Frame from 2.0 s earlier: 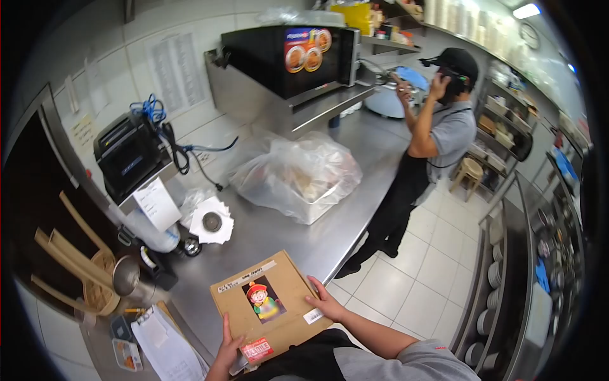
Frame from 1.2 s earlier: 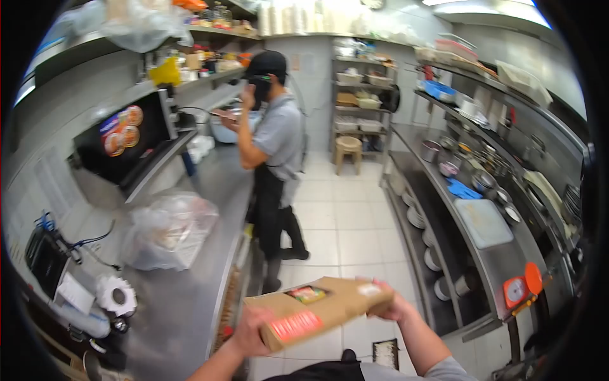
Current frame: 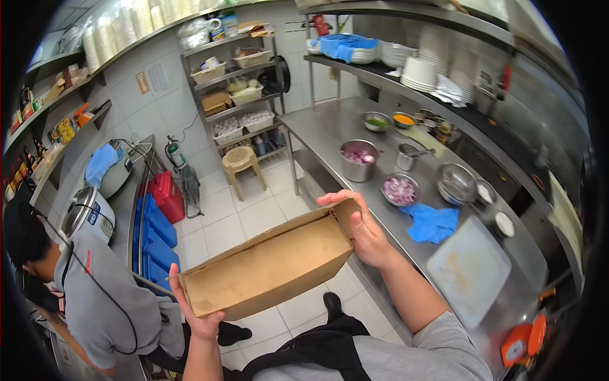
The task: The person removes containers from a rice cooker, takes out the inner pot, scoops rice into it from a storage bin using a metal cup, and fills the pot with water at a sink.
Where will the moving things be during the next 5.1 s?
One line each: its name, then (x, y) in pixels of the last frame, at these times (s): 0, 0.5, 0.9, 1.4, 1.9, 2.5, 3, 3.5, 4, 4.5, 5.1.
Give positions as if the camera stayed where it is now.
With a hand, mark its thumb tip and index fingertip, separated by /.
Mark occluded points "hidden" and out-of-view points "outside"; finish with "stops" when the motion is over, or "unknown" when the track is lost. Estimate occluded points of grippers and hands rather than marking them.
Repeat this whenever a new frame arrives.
cardboard box with fragile sticker: (268, 262) (219, 172) (193, 169) (153, 137) (78, 111) (74, 132) stops
left hand: (222, 315)/(174, 264) (186, 181)/(161, 180) (162, 165)/(161, 165) (143, 137)/(136, 130) (81, 118)/(83, 109) (80, 154)/(79, 150) (78, 192)/(73, 194) (67, 201)/(64, 202) (73, 199)/(72, 200) (74, 195)/(68, 194) (82, 159)/(82, 161)
right hand: (358, 212)/(332, 198) (251, 123)/(239, 123) (206, 130)/(204, 138) (172, 123)/(170, 121) (167, 146)/(166, 143) (138, 146)/(137, 146) (103, 143)/(99, 144) (97, 153)/(92, 156) stops

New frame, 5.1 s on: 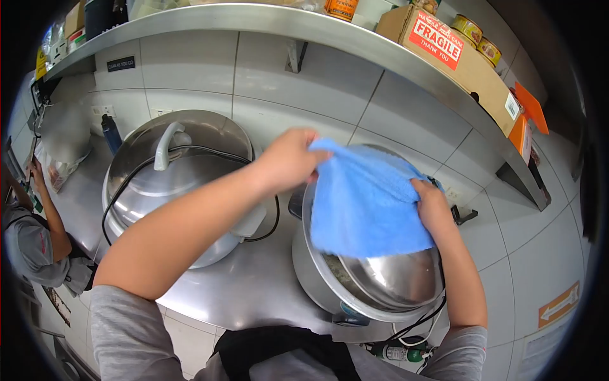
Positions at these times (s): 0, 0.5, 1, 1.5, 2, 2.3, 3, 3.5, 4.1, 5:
steel cooker lid with white handle: (179, 167) (179, 167) (179, 167) (179, 167) (179, 167) (179, 167) (180, 169) (236, 194) (394, 209) (388, 206)
steel lid of grey rice cooker: (390, 257) (379, 250) (363, 263) stops
black power cord: (224, 155) (224, 155) (190, 149) (105, 181) (269, 122) (362, 289) (254, 265) (251, 269) (247, 274) (247, 274)
steel container with brush and utensils: hidden hidden hidden hidden hidden hidden hidden hidden (126, 181) (107, 145)
left hand: (332, 154)/(328, 158) (280, 143)/(276, 117) (101, 218)/(102, 207) (61, 234)/(62, 230) (110, 186)/(114, 168) (120, 171)/(121, 153) (163, 142)/(160, 120) (230, 154)/(252, 114) (321, 231)/(343, 194) (97, 166)/(99, 154)
right hand: (421, 198)/(412, 185) (405, 203)/(399, 195) (227, 193)/(211, 174) (198, 152)/(196, 144) (357, 149)/(355, 148) (405, 280)/(409, 268) (282, 297)/(285, 277) (308, 266)/(306, 247) (400, 302)/(426, 258) (199, 200)/(199, 199)

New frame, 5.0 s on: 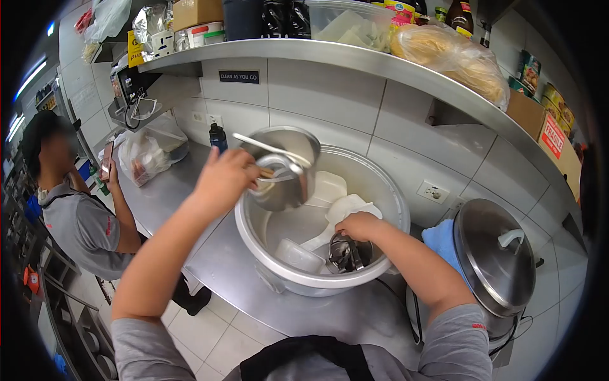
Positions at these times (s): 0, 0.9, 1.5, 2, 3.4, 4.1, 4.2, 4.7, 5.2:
steel container with brush and utensils: (281, 169) (192, 206) stops
steel cup of cutlery: (350, 252) (257, 190) (197, 246) (213, 243) stops
translucent plastic container: (300, 257) (300, 257) (300, 257) (300, 257) (300, 257) (300, 257) (300, 257) (300, 257) (301, 245)
left hand: (252, 186)/(255, 173) (216, 215)/(198, 183) (202, 273)/(181, 260) (217, 263)/(203, 252) (175, 276)/(159, 263) (150, 291)/(129, 281) (151, 294)/(131, 283) (275, 237)/(287, 227) (292, 253)/(302, 232)
right hand: (345, 235)/(343, 234) (275, 171)/(270, 173) (247, 173)/(242, 172) (295, 215)/(282, 210) (268, 223)/(251, 213) (282, 314)/(280, 306) (297, 319)/(297, 314) (343, 215)/(333, 209) (355, 209)/(336, 187)

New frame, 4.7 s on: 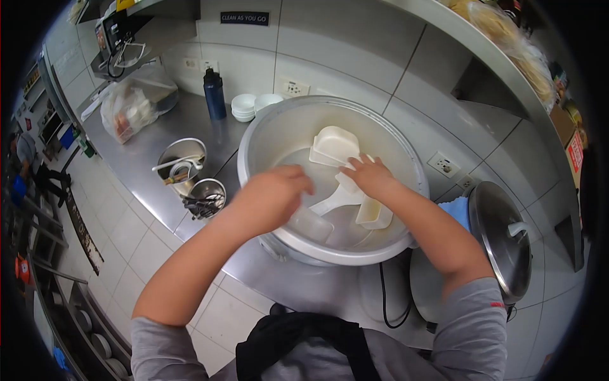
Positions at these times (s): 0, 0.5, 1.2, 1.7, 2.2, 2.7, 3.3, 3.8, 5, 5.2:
translucent plastic container: (310, 224) (315, 209) (336, 135) (326, 145) (332, 128) (325, 151) (334, 158) (306, 96) (158, 166) (158, 166)
small white plastic container: (352, 179) (367, 168) hidden hidden hidden hidden hidden hidden hidden hidden
cream plastic container: (373, 213) (373, 213) (360, 198) (366, 193) (363, 107) (332, 130) (336, 133) (268, 57) (146, 148) (146, 148)
nested white plastic containers: (335, 147) (335, 147) (335, 147) (335, 147) (335, 147) (323, 159) (332, 167) (318, 111) (162, 175) (162, 175)
white rice paddle: (338, 198) (338, 198) (338, 198) (338, 198) (338, 198) (329, 195) (393, 176) (412, 198) (197, 164) (197, 164)
left hand: (295, 202)/(310, 191) (306, 220)/(316, 194) (339, 128)/(346, 115) (319, 152)/(334, 125) (342, 132)/(353, 70) (318, 141)/(329, 104) (331, 154)/(323, 127) (283, 93)/(277, 87) (140, 199)/(124, 185) (150, 218)/(133, 203)
right hand: (359, 177)/(348, 170) (380, 173)/(363, 146) (368, 223)/(367, 210) (374, 217)/(377, 214) (389, 92)/(375, 89) (332, 200)/(324, 190) (400, 177)/(397, 163) (434, 203)/(439, 192) (269, 213)/(295, 177) (293, 269)/(315, 243)

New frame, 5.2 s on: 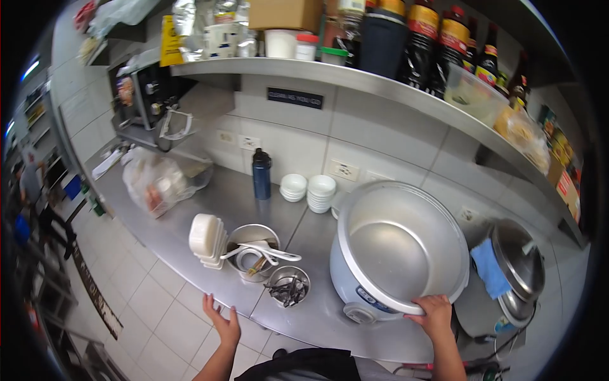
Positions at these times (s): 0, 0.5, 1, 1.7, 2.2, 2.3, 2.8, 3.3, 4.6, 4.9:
large metal inner pot: (402, 246) (418, 219) (279, 221) (91, 242) (78, 222) (77, 220) (66, 193) (59, 185) (57, 172) (57, 176)
left hand: (232, 309)/(210, 296) (225, 373)/(211, 362) outside outside unknown
right hand: (405, 325)/(415, 303) (491, 226)/(496, 220) (372, 270)/(389, 257) (65, 207)/(68, 203) unknown

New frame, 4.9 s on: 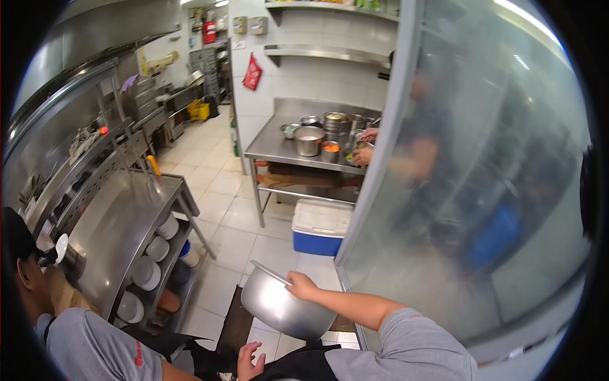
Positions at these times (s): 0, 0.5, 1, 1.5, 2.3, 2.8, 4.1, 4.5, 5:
large metal inner pot: (287, 303) (276, 268) (283, 256) (316, 253) (450, 240) (484, 226) (497, 222) (492, 237) (496, 240)
glass fridge door: (471, 181) (471, 181) (489, 221) (499, 277) (523, 335) (506, 341) (506, 341) hidden hidden
blue storage bin lid: hidden hidden hidden hidden (515, 225) (515, 225) (515, 225) (518, 237) (525, 234)
left hand: (264, 353)/(259, 342) (241, 255)/(238, 262) (275, 258)/(272, 254) (308, 255)/(308, 251) (449, 241)/(447, 240) (484, 224)/(483, 224) (495, 219)/(494, 218) (491, 230)/(490, 230) (495, 230)/(493, 230)
right hand: (286, 286)/(289, 281) (279, 269)/(278, 262) (354, 247)/(359, 240) (426, 235)/(427, 233) (481, 313)/(483, 316) (461, 296)/(463, 299) (503, 266)/(500, 270) (524, 253)/(521, 260) (531, 246)/(531, 248)

